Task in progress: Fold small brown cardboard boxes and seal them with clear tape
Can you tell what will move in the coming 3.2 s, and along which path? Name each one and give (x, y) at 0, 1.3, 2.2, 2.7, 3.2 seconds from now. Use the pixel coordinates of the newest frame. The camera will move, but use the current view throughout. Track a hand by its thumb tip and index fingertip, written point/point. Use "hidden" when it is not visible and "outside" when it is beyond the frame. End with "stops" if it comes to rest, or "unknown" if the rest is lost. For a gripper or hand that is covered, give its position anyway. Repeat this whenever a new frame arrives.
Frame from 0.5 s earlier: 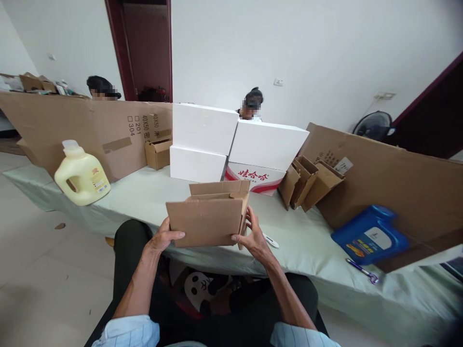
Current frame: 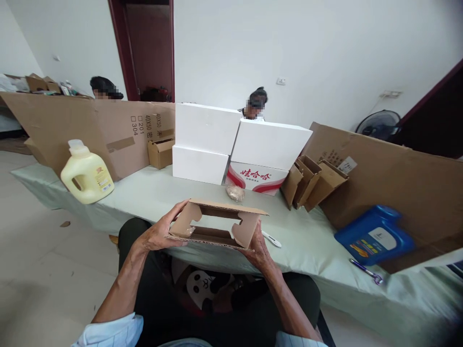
small brown cardboard box: (216, 226) (218, 216) (219, 214) (223, 219) (269, 234)
left hand: (188, 242)/(190, 200) (187, 225)/(206, 214) (192, 213)/(195, 202) (195, 191)/(192, 178) (219, 202)/(217, 191)
right hand: (234, 236)/(242, 215) (241, 229)/(231, 223) (246, 221)/(248, 208) (262, 248)/(258, 250) (325, 270)/(319, 276)

